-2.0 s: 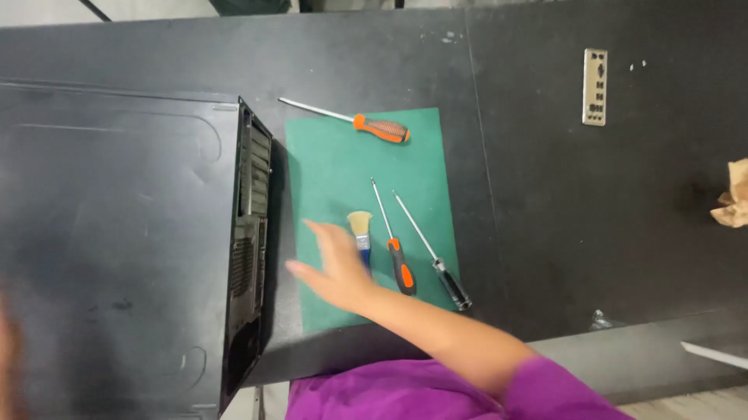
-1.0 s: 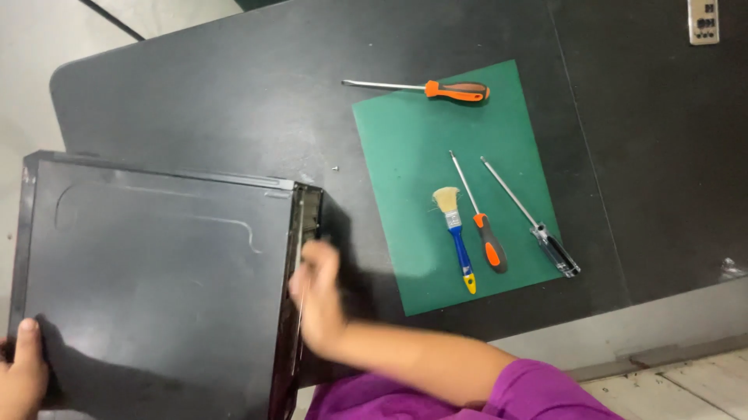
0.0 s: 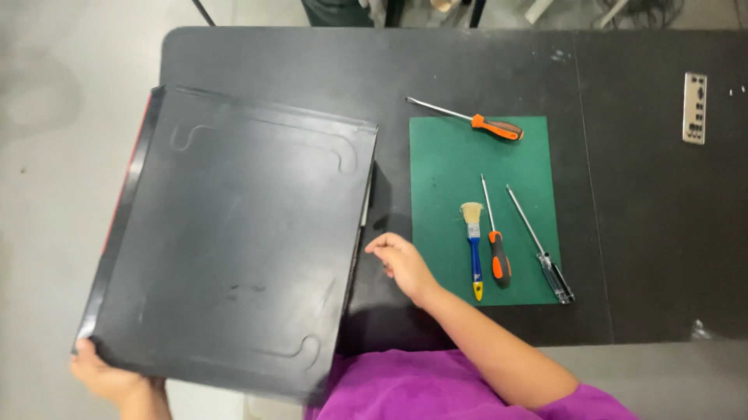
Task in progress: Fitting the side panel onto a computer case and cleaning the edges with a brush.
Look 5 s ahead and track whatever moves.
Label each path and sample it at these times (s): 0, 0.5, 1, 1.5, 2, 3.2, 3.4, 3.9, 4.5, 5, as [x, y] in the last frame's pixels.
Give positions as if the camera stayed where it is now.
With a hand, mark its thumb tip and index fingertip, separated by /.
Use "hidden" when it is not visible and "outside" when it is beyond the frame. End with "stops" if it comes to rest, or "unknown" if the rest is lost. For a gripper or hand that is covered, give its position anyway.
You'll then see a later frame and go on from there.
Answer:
black computer case: [234, 239] [296, 229] [298, 231] [291, 230] [291, 230] [291, 230] [291, 230] [291, 230] [291, 230] [284, 231]
black-handled screwdriver: [541, 250] [541, 250] [541, 250] [541, 250] [541, 250] [554, 294] [556, 314] [556, 326] [548, 308] [510, 318]
small silver screw: hidden hidden hidden hidden hidden hidden [442, 251] [450, 264] [469, 222] [421, 263]
left hand: [84, 342]/[93, 345] [198, 366]/[181, 370] [225, 269]/[179, 261] [219, 264]/[174, 248] [482, 316]/[479, 311] [461, 271]/[467, 272] [455, 265]/[462, 266] [471, 272]/[475, 276] [475, 295]/[463, 274] [409, 324]/[398, 283]
right hand: [378, 251]/[369, 253] [410, 230]/[416, 229] [410, 234]/[412, 195] [465, 259]/[450, 242] [479, 289]/[464, 270] [572, 315]/[560, 296] [586, 339]/[574, 317] [586, 348]/[569, 332] [572, 342]/[547, 321] [538, 352]/[530, 334]

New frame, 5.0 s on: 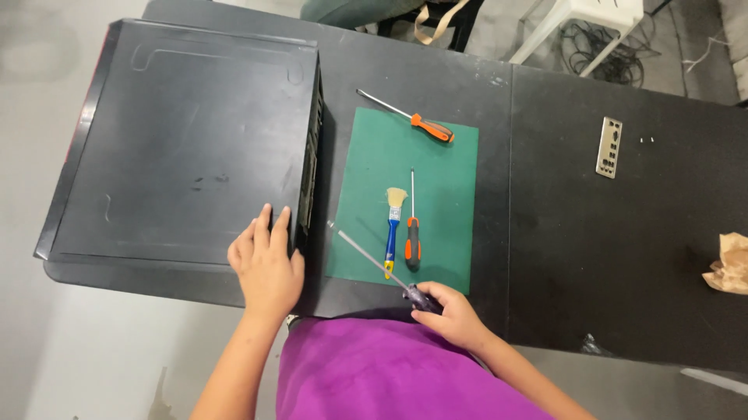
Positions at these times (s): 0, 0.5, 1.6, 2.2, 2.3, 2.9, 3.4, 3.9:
black computer case: [189, 146] [178, 148] [171, 157] stops
black-handled screwdriver: [395, 279] [358, 281] [349, 277] [348, 271] [348, 271] [344, 271] [342, 274] [348, 276]
small silver screw: [331, 224] [280, 251] [267, 249] stops
left hand: [291, 257]/[284, 212] [262, 265]/[258, 227] [324, 278]/[339, 263] [350, 267]/[344, 275] [350, 268]/[346, 275] [350, 271]/[328, 276] [345, 276]/[332, 272] [210, 226]/[200, 215]
right hand: [414, 313]/[411, 298] [387, 303]/[382, 281] [376, 296]/[369, 276] [397, 274]/[392, 276] [394, 279]/[387, 270] [405, 281]/[399, 277] [400, 297]/[397, 281] [404, 294]/[400, 283]

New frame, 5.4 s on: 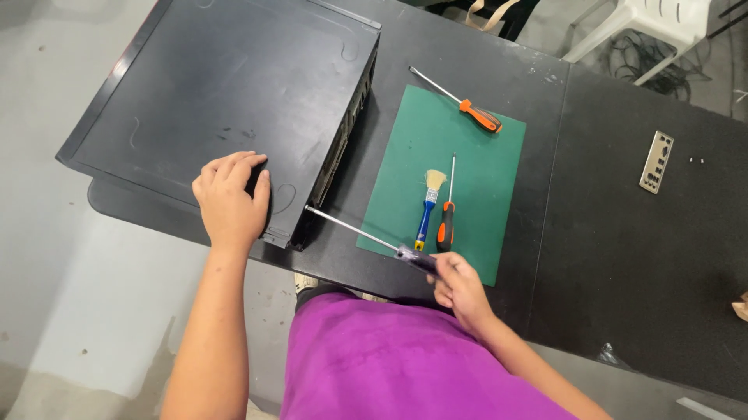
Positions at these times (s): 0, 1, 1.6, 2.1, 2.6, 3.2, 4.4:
black computer case: [229, 107] [229, 107] [229, 107] [229, 107] [227, 101] [220, 91] [220, 91]
left hand: [264, 171]/[263, 161] [265, 170]/[264, 160] [264, 170]/[265, 162] [265, 171]/[264, 161] [314, 214]/[314, 209] [312, 213]/[309, 216] [313, 209]/[306, 212]
right hand: [441, 258]/[432, 261] [429, 273]/[424, 264] [426, 277]/[428, 267] [438, 267]/[432, 269] [429, 268]/[418, 291] [418, 295]/[427, 279] [433, 263]/[440, 278]

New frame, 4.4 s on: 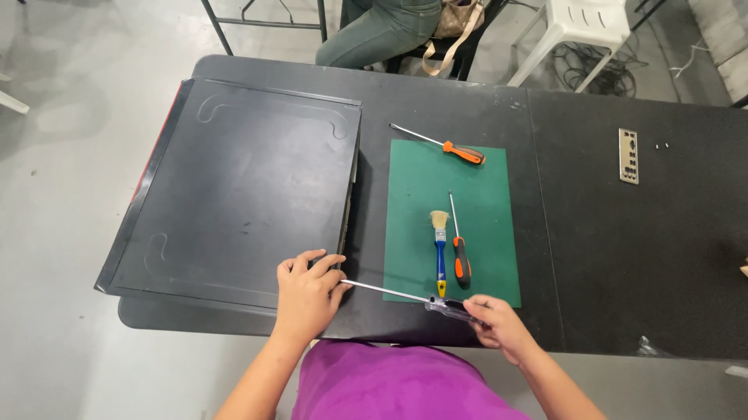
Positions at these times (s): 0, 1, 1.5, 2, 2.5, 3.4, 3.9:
right hand: [464, 303]/[474, 315] [458, 318]/[457, 316] [463, 310]/[464, 320] [457, 326]/[451, 322] [458, 324]/[455, 310] [451, 306]/[445, 338] [456, 317]/[455, 307]

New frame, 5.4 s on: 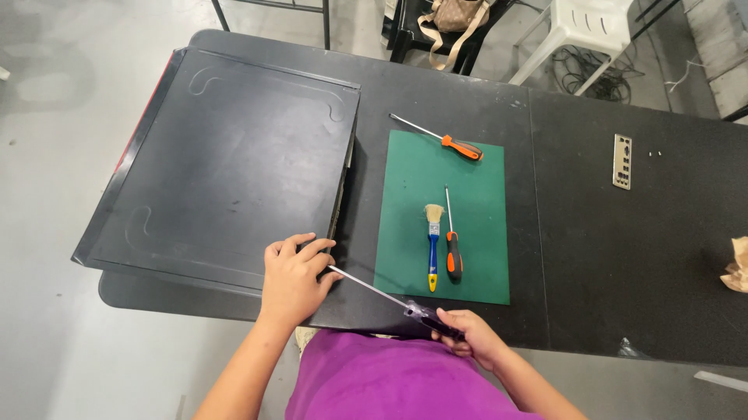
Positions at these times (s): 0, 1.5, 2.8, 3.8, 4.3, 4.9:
black-handled screwdriver: [399, 302] [443, 253] [443, 233] stops
blue-handled paintbrush: [434, 246] [434, 246] [434, 246] [420, 224] [355, 273] [357, 281]
left hand: [339, 271]/[328, 270] [328, 257]/[328, 236] [321, 261]/[320, 228] [303, 270]/[301, 237] stops
right hand: [437, 309]/[433, 336] [463, 279]/[454, 292] [422, 275]/[436, 267] [422, 240]/[430, 246] [360, 283]/[369, 285] [368, 280]/[372, 281]

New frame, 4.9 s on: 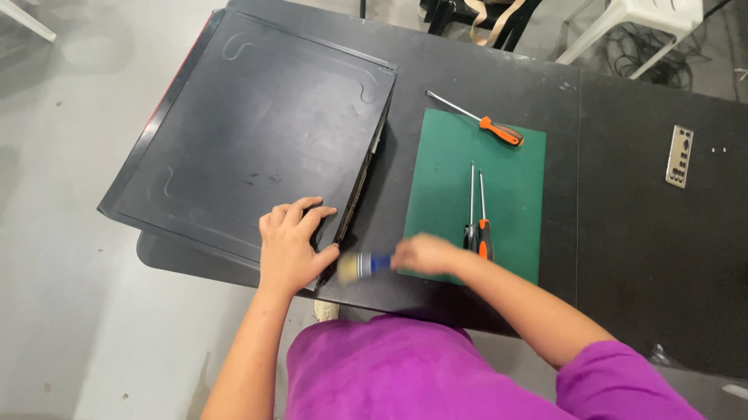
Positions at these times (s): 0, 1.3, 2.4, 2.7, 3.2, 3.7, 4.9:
blue-handled paintbrush: [383, 262] [391, 228] [387, 239] [385, 247] [386, 242] [410, 192] [403, 204]
right hand: [393, 262]/[397, 264] [397, 231]/[406, 238] [396, 244]/[403, 254] [406, 244]/[400, 232] [390, 234]/[382, 234] [407, 185]/[399, 180] [399, 194]/[392, 195]

